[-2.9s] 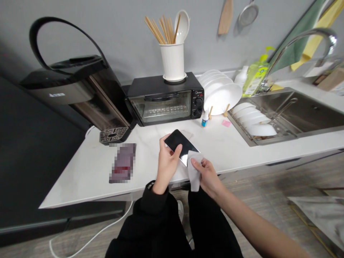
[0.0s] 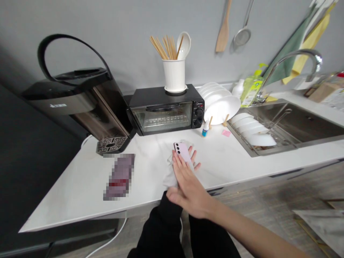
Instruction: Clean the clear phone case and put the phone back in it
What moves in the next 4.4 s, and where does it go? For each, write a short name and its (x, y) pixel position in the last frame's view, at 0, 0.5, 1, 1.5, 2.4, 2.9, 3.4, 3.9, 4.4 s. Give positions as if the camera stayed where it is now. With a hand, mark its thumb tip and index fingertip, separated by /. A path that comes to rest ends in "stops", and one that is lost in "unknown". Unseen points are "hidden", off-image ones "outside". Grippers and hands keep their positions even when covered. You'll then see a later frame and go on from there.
pale pink smartphone with black screen: (183, 156) (180, 153) (185, 156) (194, 169) (184, 164) (191, 170) (189, 166) (186, 160) (181, 167)
white cleaning wipe: (171, 174) (178, 168) (175, 176) (200, 150) (189, 159) (192, 156) (188, 152) (192, 160) (207, 147)
left hand: (186, 153)/(191, 144) (177, 150)/(186, 143) (181, 152)/(192, 146) (201, 163)/(193, 148) (175, 155)/(189, 153) (178, 155)/(192, 155) (175, 151)/(192, 152) (175, 150)/(191, 151) (170, 157)/(184, 154)
right hand: (170, 180)/(174, 148) (174, 174)/(181, 146) (177, 175)/(179, 149) (199, 146)/(194, 143) (180, 195)/(178, 162) (185, 199)/(179, 163) (187, 194)/(180, 162) (189, 192)/(180, 160) (210, 161)/(205, 147)

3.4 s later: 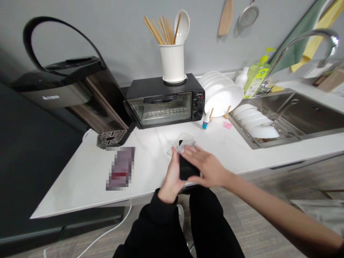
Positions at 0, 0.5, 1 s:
pale pink smartphone with black screen: (188, 161) (185, 155) (180, 161)
white cleaning wipe: (188, 147) (191, 155) (206, 141)
left hand: (175, 146)/(191, 147) (174, 145)/(190, 145) (169, 152)/(183, 148)
right hand: (186, 188)/(178, 157) (188, 186)/(179, 155) (209, 156)/(204, 141)

